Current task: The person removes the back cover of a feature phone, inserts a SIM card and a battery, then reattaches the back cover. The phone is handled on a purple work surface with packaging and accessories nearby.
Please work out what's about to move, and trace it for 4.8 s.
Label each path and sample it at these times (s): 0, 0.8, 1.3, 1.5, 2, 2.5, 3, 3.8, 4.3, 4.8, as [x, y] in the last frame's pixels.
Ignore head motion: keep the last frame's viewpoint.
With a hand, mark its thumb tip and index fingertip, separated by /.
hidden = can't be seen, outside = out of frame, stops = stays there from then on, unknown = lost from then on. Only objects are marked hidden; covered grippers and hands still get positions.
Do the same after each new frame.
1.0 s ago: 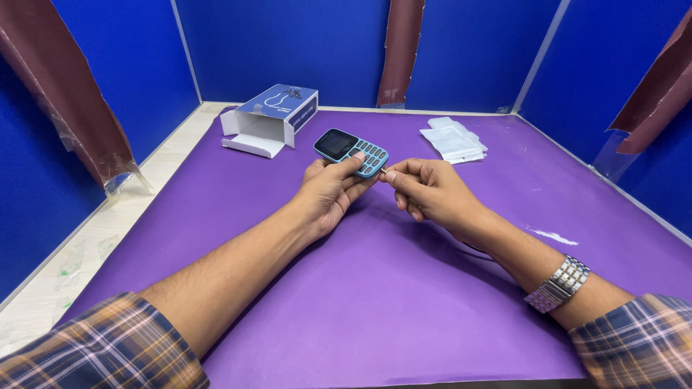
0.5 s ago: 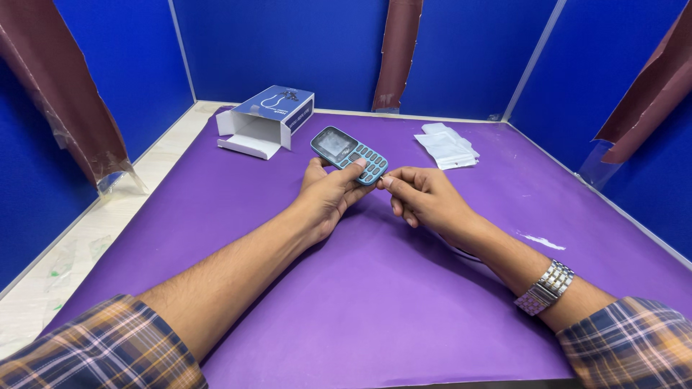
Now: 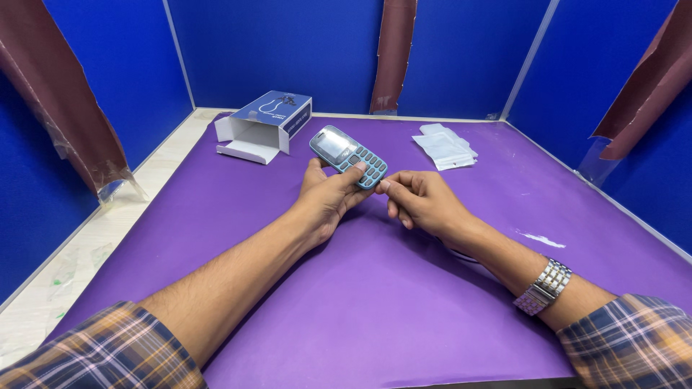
light blue feature phone: [348, 157] [350, 157] [353, 156] [354, 156] [355, 153] [352, 150] [353, 150] [357, 146] [376, 152] [385, 158]
black charging cable: [463, 257] [465, 261] [466, 262] [466, 262] [462, 258] [461, 254] [459, 254] [460, 253] [441, 266] [436, 273]
left hand: [361, 166]/[342, 157] [364, 169]/[348, 158] [367, 169]/[350, 155] [367, 169]/[350, 156] [367, 166]/[353, 153] [364, 164]/[350, 151] [366, 163]/[352, 153] [370, 163]/[357, 146] [383, 173]/[371, 134] [392, 181]/[389, 150]
right hand: [383, 184]/[377, 195] [382, 187]/[382, 198] [386, 184]/[381, 202] [384, 186]/[387, 203] [388, 181]/[377, 197] [382, 189]/[380, 201] [385, 186]/[384, 198] [384, 184]/[376, 198] [392, 164]/[376, 176] [401, 161]/[377, 176]

